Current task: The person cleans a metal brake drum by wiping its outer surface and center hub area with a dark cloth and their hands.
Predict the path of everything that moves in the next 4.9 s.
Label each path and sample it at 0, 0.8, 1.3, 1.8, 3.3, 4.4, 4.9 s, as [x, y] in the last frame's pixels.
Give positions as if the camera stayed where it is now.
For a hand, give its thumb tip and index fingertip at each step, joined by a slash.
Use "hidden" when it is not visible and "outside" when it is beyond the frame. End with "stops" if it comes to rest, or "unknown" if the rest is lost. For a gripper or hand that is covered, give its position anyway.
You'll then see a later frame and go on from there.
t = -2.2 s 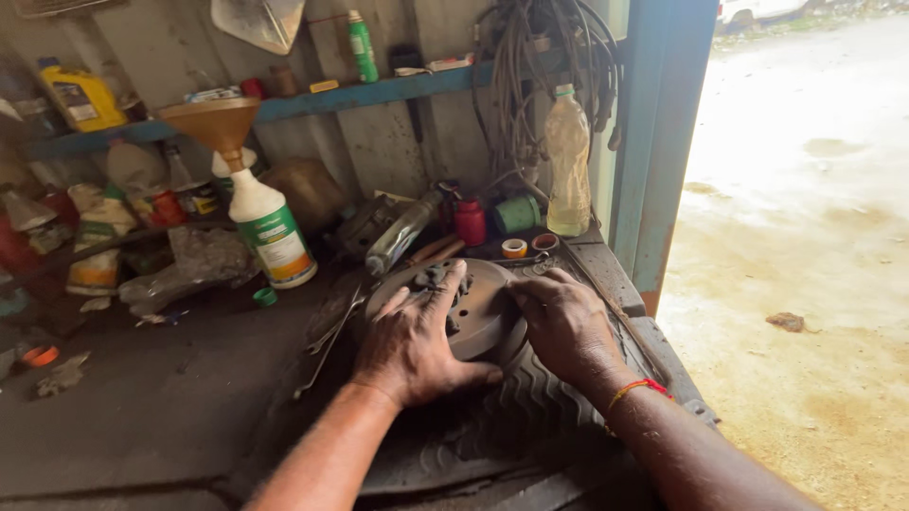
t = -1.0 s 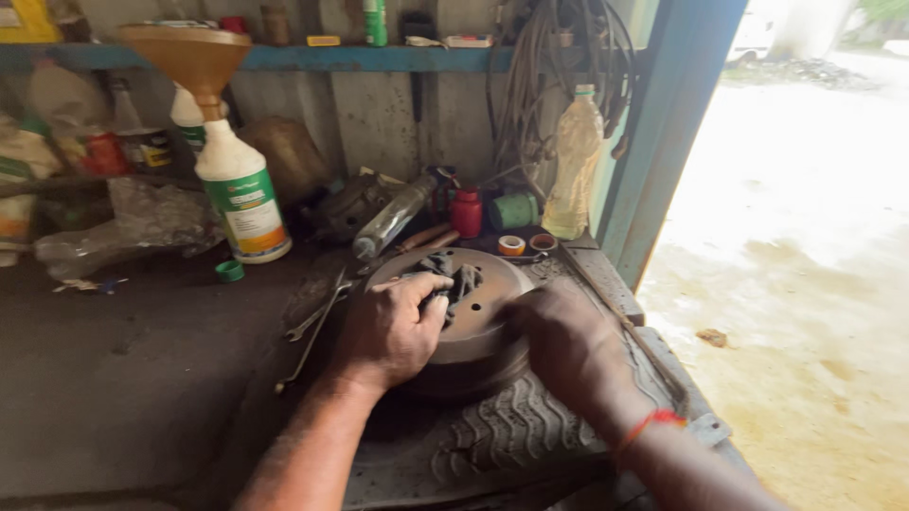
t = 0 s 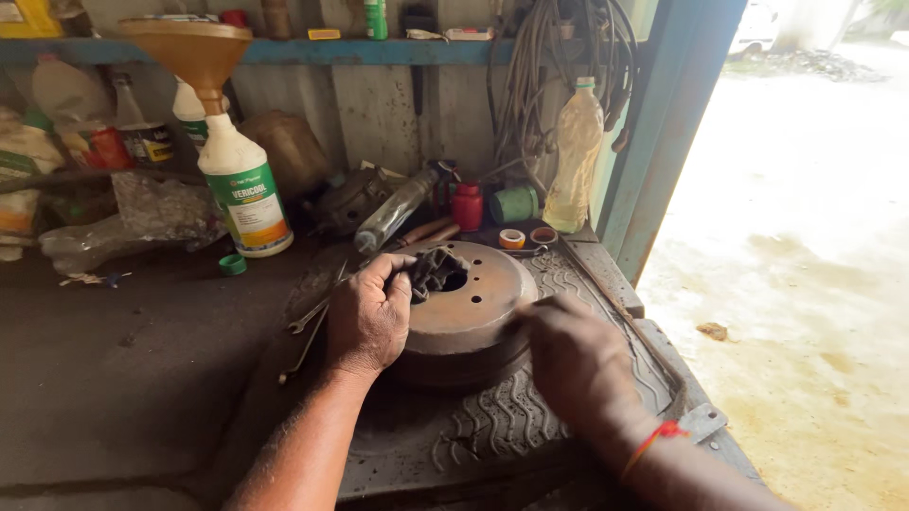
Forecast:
rusty metal brake drum: [453, 312] [455, 313] [462, 310] [458, 308] [451, 313] [454, 295] [462, 289]
dark cloth rag: [432, 273] [436, 274] [428, 268] [407, 259] [430, 277] [451, 258] [454, 256]
small brown sandpaper piece: [521, 312] [507, 301] [464, 308] [417, 315] [509, 282] [578, 297] [574, 281]
left hand: [406, 274]/[412, 264] [411, 276]/[418, 265] [397, 273]/[410, 258] [371, 263]/[379, 248] [401, 276]/[410, 266] [486, 357]/[468, 249] [506, 354]/[485, 240]
right hand: [530, 320]/[511, 313] [517, 305]/[504, 303] [418, 417]/[413, 350] [416, 421]/[421, 324] [487, 324]/[526, 267] [601, 264]/[581, 282] [591, 249]/[569, 261]

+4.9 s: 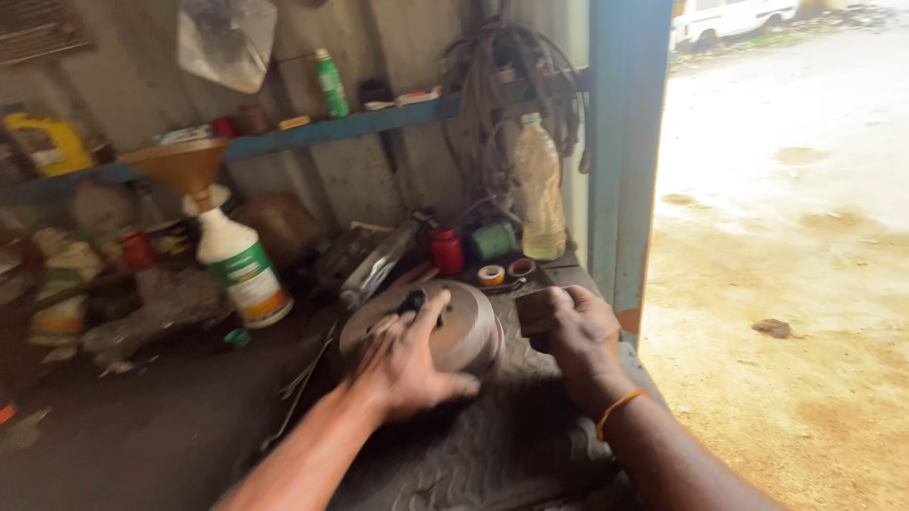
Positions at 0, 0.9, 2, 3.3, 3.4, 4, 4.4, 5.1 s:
rusty metal brake drum: [425, 335] [428, 350] stops
dark cloth rag: [413, 305] [417, 322] [417, 324] [391, 317] stops
small brown sandpaper piece: [535, 312] [503, 326] [460, 352] [456, 340] [461, 333] [439, 320] [446, 338] [477, 316]
left hand: [471, 392]/[443, 286] [478, 402]/[429, 307] [481, 408]/[427, 297] [348, 309]/[350, 301] [342, 317]/[342, 308] [347, 319]/[348, 307] [352, 321]/[354, 310] [359, 316]/[362, 306]
right hand: [545, 280]/[529, 293] [502, 325]/[505, 321] [473, 355]/[472, 354] [463, 388]/[467, 327] [465, 375]/[470, 319] [442, 353]/[441, 309] [454, 391]/[454, 324] [492, 347]/[493, 299]

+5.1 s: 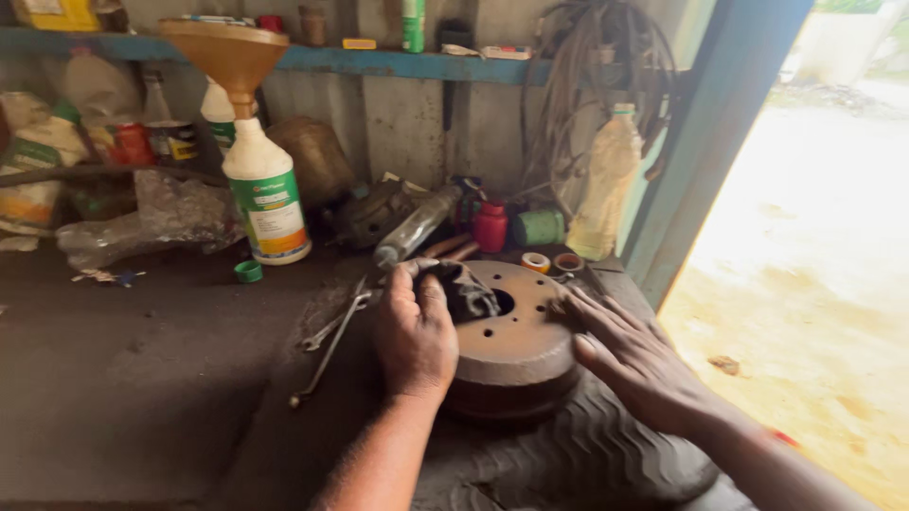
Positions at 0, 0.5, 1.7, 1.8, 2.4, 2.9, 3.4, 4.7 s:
small brown sandpaper piece: [557, 305] [568, 308] [564, 345] [531, 352] [557, 330] [614, 352] stops
right hand: [581, 342]/[569, 290] [553, 362]/[578, 295] [547, 448]/[571, 336] [515, 505]/[536, 354] [565, 386]/[567, 332] [633, 346]/[607, 333] [639, 352]/[622, 341] [626, 364]/[617, 343]

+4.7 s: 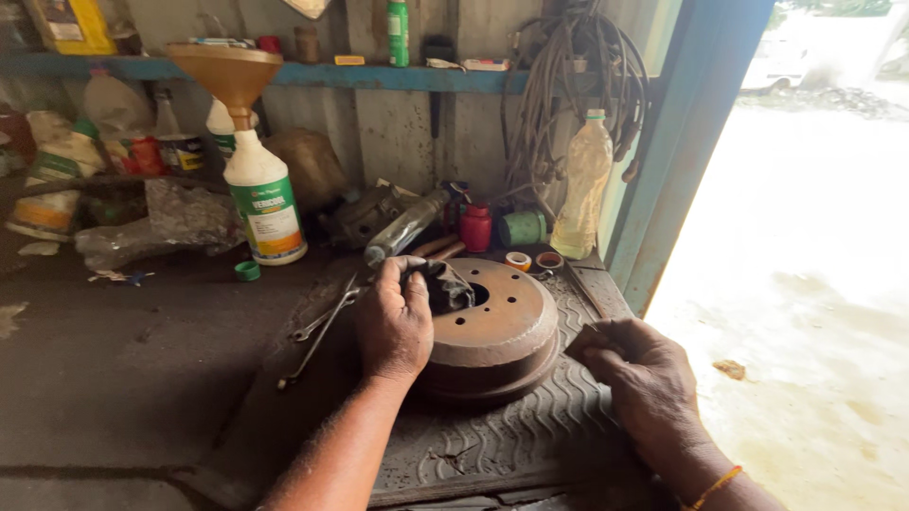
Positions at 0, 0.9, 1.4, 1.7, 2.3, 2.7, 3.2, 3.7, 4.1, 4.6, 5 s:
small brown sandpaper piece: [585, 345] [538, 334] [540, 334] [537, 338] [547, 331] [564, 330] [522, 349] [553, 326] [544, 334] [504, 352] [516, 341]
left hand: [419, 271]/[418, 262] [420, 269]/[419, 261] [420, 271]/[419, 262] [420, 274]/[419, 265] [419, 277]/[419, 267] [420, 277]/[419, 267] [422, 278]/[421, 268] [416, 279]/[415, 267] [418, 281]/[417, 270] [422, 276]/[423, 266] [435, 281]/[436, 270]
right hand: [593, 353]/[586, 334] [538, 355]/[535, 335] [545, 355]/[541, 339] [541, 356]/[539, 340] [557, 339]/[553, 330] [567, 342]/[565, 333] [540, 355]/[530, 359] [557, 330]/[556, 325] [550, 335]/[541, 330] [517, 368]/[516, 361] [526, 355]/[525, 351]

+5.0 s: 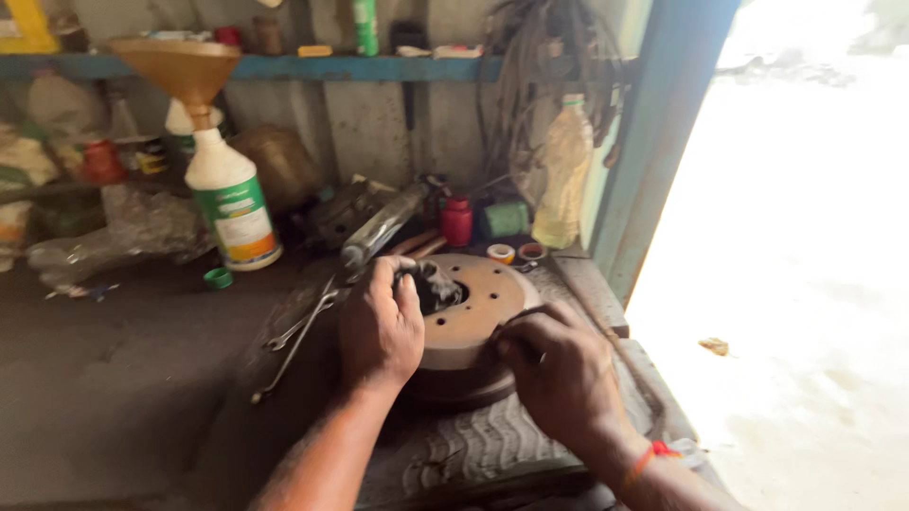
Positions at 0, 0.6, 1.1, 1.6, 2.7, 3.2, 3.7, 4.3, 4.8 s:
dark cloth rag: [433, 287] [459, 290] [470, 313] [462, 318] [468, 319] [463, 323] [464, 324] [465, 326] [467, 314]
small brown sandpaper piece: [501, 335] [581, 309] [543, 307] [511, 346] [496, 369] [537, 331] [501, 375] [508, 350] [550, 329]
left hand: [413, 277]/[414, 266] [527, 381]/[498, 267] [497, 407]/[479, 290] [492, 408]/[467, 284] [502, 412]/[473, 277] stops
right hand: [512, 349]/[511, 345] [582, 311]/[580, 310] [545, 316]/[545, 308] [526, 363]/[518, 358] [518, 386]/[510, 377] [545, 327]/[542, 324] [520, 382]/[515, 376] [520, 348]/[511, 348] [494, 346]/[500, 341]

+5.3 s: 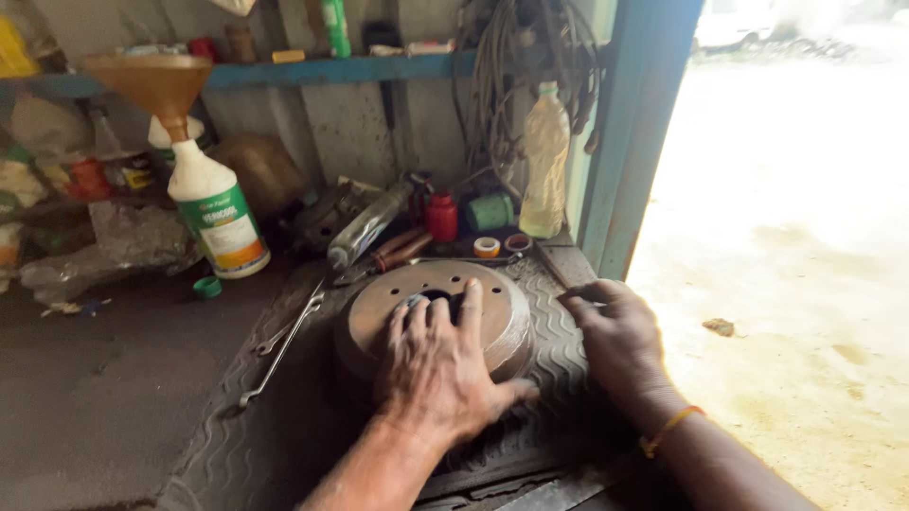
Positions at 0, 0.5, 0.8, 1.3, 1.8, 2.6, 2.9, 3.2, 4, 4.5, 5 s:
rusty metal brake drum: [439, 326] [418, 305] [423, 313] [427, 318] [424, 319] [426, 320] [425, 325] [423, 320] [420, 325] [430, 318] [434, 323]
dark cloth rag: [423, 302] [406, 285] [428, 293] [436, 302] [438, 303] [442, 302] [443, 307] [441, 302] [436, 311] [448, 304] [450, 308]
small brown sandpaper piece: [571, 297] [546, 306] [550, 306] [484, 332] [495, 313] [497, 304] [489, 317] [468, 342] [460, 349] [503, 316] [462, 355]
left hand: [528, 396]/[469, 274] [465, 376]/[440, 253] [473, 375]/[442, 262] [480, 382]/[444, 257] [481, 388]/[442, 250] [484, 394]/[440, 249] [484, 389]/[441, 249] [480, 387]/[438, 247] [481, 386]/[437, 250] [480, 395]/[441, 250] [484, 397]/[444, 251]
right hand: [566, 294]/[561, 292] [546, 307]/[544, 307] [543, 309]/[541, 303] [504, 338]/[492, 329] [504, 312]/[496, 311] [508, 295]/[505, 291] [495, 315]/[494, 320] [487, 359]/[480, 352] [493, 368]/[467, 365] [518, 335]/[491, 326] [501, 384]/[472, 372]

